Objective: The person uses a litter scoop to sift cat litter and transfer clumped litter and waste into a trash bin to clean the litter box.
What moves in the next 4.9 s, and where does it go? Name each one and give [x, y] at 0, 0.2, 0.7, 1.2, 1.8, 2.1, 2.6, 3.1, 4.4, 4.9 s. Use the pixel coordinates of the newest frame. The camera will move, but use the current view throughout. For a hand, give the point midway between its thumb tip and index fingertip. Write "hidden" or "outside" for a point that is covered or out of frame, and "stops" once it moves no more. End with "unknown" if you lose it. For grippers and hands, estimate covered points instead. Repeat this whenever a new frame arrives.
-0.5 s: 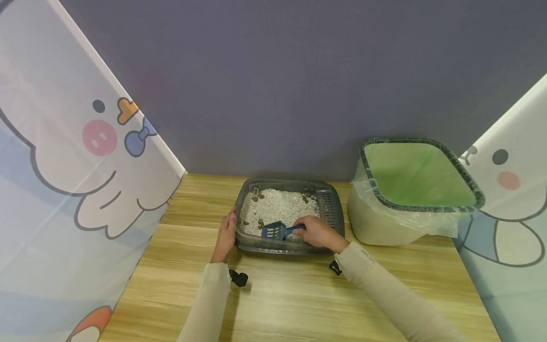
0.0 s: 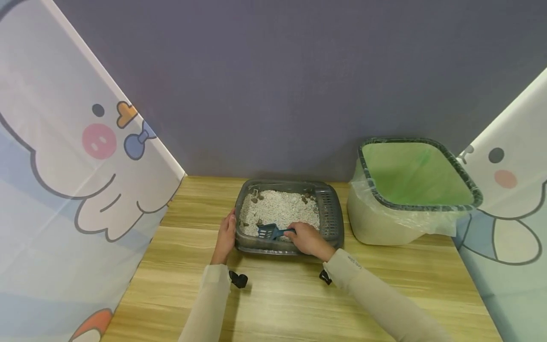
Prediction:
blue slotted litter scoop: [275, 233] [275, 231] [276, 222] [275, 218] [272, 205] [269, 204] [266, 203] [279, 200] [295, 202] [316, 177]
bunch of brown litter clumps: hidden hidden hidden hidden [257, 206] [256, 203] [253, 202] [267, 196] [290, 202] [306, 176]
right hand: [284, 237] [285, 235] [288, 227] [287, 229] [283, 210] [280, 207] [284, 211] [302, 214] [319, 216] [344, 194]

